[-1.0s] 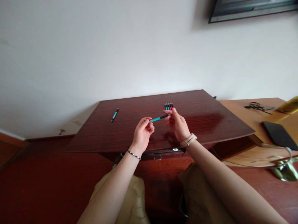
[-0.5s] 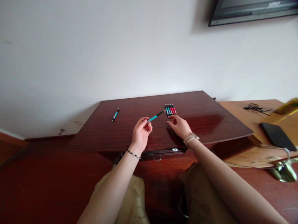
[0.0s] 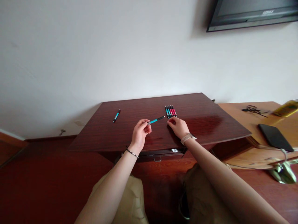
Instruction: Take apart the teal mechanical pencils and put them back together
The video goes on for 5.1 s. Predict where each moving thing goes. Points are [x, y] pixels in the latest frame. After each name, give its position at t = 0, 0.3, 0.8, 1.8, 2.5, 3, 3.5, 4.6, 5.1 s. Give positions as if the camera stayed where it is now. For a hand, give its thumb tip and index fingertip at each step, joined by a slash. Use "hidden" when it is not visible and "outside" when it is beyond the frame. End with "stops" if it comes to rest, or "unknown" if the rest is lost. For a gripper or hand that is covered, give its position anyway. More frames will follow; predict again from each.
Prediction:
teal mechanical pencil: [156, 120] [158, 120] [158, 120] [160, 123] [158, 123] [160, 123] [160, 123] [162, 120] [163, 120]
left hand: [148, 123]/[148, 123] [150, 123]/[151, 122] [151, 123]/[152, 123] [153, 124]/[155, 125] [155, 126]/[156, 123] [154, 123]/[156, 128] [154, 123]/[156, 126] [152, 121]/[152, 127] [153, 123]/[151, 126]
right hand: [168, 122]/[169, 123] [173, 117]/[173, 117] [173, 117]/[173, 117] [169, 121]/[169, 121] [169, 121]/[168, 122] [169, 120]/[169, 122] [170, 119]/[170, 123] [174, 116]/[173, 119] [174, 116]/[173, 119]

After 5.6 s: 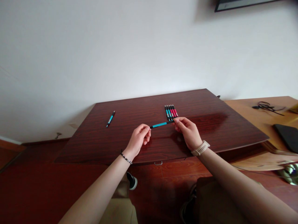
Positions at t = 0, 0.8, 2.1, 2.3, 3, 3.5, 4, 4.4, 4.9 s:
teal mechanical pencil: [162, 124] [161, 124] [161, 124] [161, 124] [161, 125] [160, 125] [164, 126] [168, 131] [167, 130]
left hand: [151, 128]/[149, 132] [150, 125]/[149, 132] [150, 127]/[149, 131] [150, 127]/[148, 131] [149, 127]/[148, 132] [149, 126]/[146, 133] [154, 131]/[155, 139] [161, 141]/[160, 147] [160, 140]/[159, 144]

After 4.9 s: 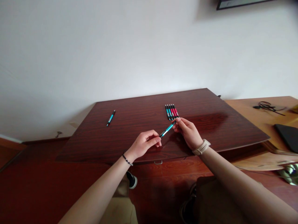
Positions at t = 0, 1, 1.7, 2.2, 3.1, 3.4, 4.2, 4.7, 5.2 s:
teal mechanical pencil: [168, 129] [171, 134] [172, 137] [172, 135] [174, 127] [173, 125] [164, 111] stops
left hand: [161, 139]/[159, 143] [166, 150]/[169, 135] [171, 155]/[177, 143] [171, 150]/[177, 137] [175, 131]/[173, 132] [173, 128]/[172, 130] [166, 115]/[164, 118] [162, 115]/[162, 117] [164, 119]/[165, 110]
right hand: [177, 119]/[172, 123] [176, 119]/[173, 126] [174, 121]/[173, 128] [173, 121]/[171, 127] [175, 119]/[174, 122] [178, 116]/[175, 117] [184, 109]/[179, 112] stops

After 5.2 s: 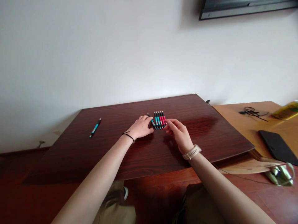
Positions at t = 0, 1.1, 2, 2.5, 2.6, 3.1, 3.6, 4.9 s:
left hand: [153, 129]/[154, 119] [152, 130]/[154, 121] [153, 128]/[155, 123] [152, 128]/[153, 125] [153, 128]/[153, 125] [153, 129]/[151, 126] [155, 129]/[153, 127] [156, 129]/[157, 121]

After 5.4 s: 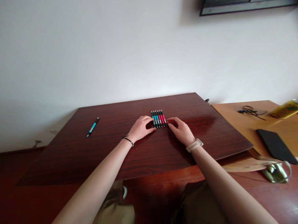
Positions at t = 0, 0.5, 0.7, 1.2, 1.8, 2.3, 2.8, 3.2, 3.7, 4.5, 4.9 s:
left hand: [155, 128]/[156, 121] [155, 129]/[156, 122] [155, 128]/[156, 121] [155, 129]/[155, 122] [154, 131]/[156, 124] [154, 130]/[156, 123] [153, 129]/[156, 122] [154, 129]/[156, 122] [154, 129]/[156, 122] [118, 127]/[117, 123] [90, 134]/[84, 134]
right hand: [169, 124]/[167, 122] [169, 125]/[167, 121] [169, 126]/[167, 121] [169, 126]/[167, 121] [170, 126]/[168, 121] [170, 126]/[167, 121] [169, 126]/[166, 121] [169, 126]/[166, 122] [169, 126]/[167, 122] [159, 137]/[158, 137] [149, 149]/[150, 150]

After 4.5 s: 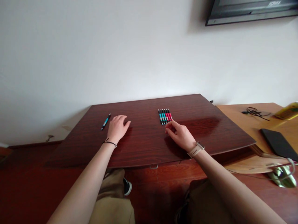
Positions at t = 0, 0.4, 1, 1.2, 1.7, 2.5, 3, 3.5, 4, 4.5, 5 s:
teal mechanical pencil: [106, 121] [105, 122] [108, 115] [122, 117] [150, 134] [154, 134] [154, 135] [152, 134] [150, 132] stops
left hand: [129, 122]/[127, 118] [103, 127]/[98, 127] [101, 123]/[101, 123] [113, 125]/[112, 124] [140, 138]/[140, 137] [143, 136]/[142, 143] [141, 134]/[140, 144] [139, 132]/[138, 143] [139, 131]/[138, 139] [138, 131]/[137, 137] [139, 132]/[138, 135]
right hand: [167, 130]/[167, 130] [158, 141]/[159, 141] [158, 140]/[159, 141] [158, 138]/[156, 134] [163, 131]/[162, 128] [164, 127]/[162, 129] [163, 129]/[162, 128] [163, 130]/[161, 129] stops

